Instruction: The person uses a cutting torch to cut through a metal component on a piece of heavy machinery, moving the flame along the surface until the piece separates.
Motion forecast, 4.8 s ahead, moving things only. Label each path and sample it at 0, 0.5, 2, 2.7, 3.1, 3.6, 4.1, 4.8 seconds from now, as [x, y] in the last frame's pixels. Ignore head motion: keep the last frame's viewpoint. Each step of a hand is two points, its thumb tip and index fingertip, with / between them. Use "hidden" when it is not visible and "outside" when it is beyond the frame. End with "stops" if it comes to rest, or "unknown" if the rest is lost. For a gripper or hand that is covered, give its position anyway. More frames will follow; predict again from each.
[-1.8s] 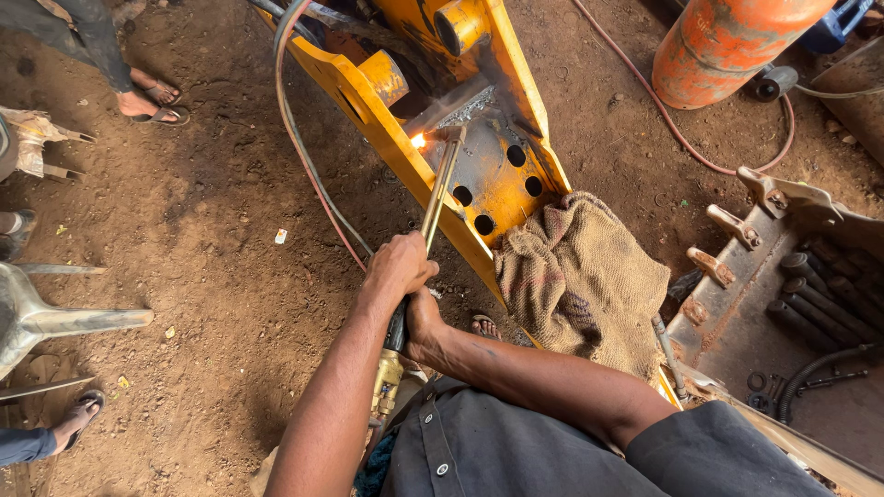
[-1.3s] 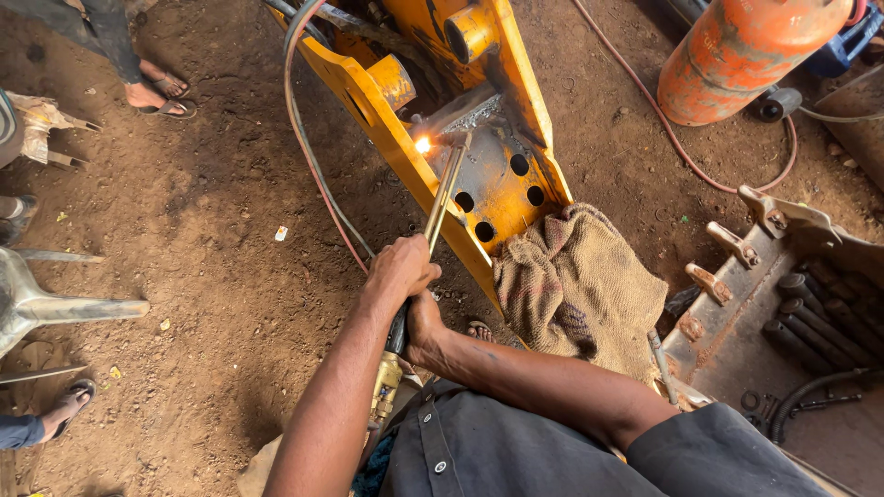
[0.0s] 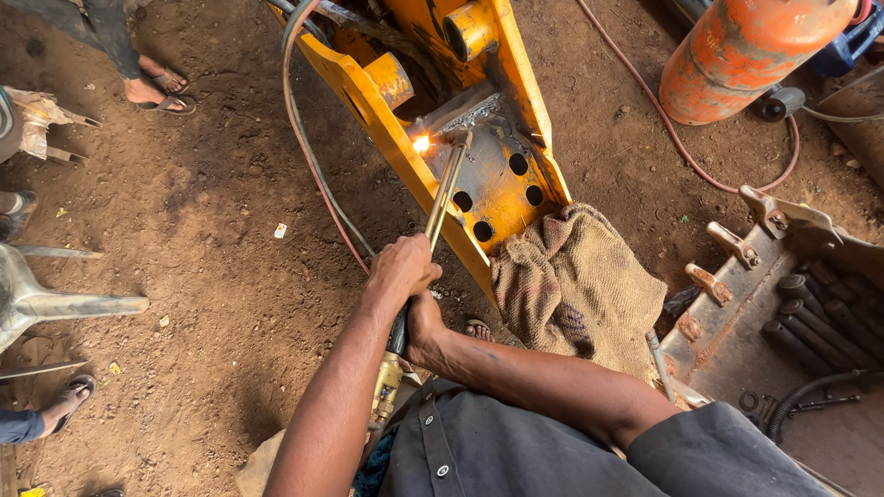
brass cutting torch with black grip: [427, 254] [427, 254] [429, 267] [428, 267] [429, 268] [428, 269] [432, 273] [429, 263]
left hand: [437, 269]/[420, 260] [437, 271]/[420, 259] [357, 348]/[369, 348] [358, 355]/[374, 358] [364, 360]/[376, 367] [365, 363]/[377, 368] [356, 362]/[368, 356] [438, 272]/[415, 268]

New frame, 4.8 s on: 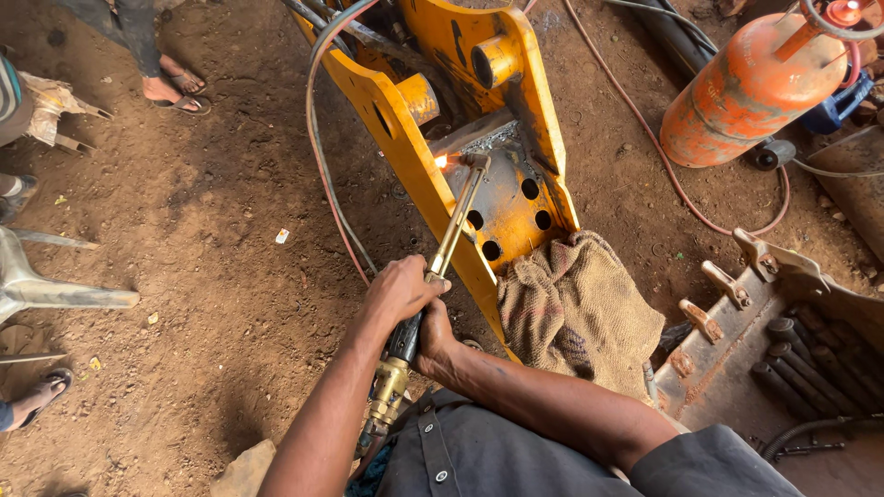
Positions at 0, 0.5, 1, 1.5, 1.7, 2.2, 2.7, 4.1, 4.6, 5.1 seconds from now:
brass cutting torch with black grip: [434, 277] [432, 276] [435, 276] [433, 277] [431, 278] [427, 280] [421, 283] [411, 285] stops
left hand: [443, 287]/[419, 282] [440, 288]/[425, 286] [442, 289]/[425, 288] [440, 290]/[424, 287] [439, 290]/[423, 287] [436, 292]/[416, 286] [433, 294]/[411, 289] [424, 294]/[401, 288] stops
right hand: [419, 291]/[392, 302] [417, 290]/[391, 300] [418, 291]/[392, 301] [414, 294]/[391, 302] [414, 295]/[391, 304] [412, 298]/[385, 306] [407, 298]/[378, 308] [398, 308]/[376, 314] stops

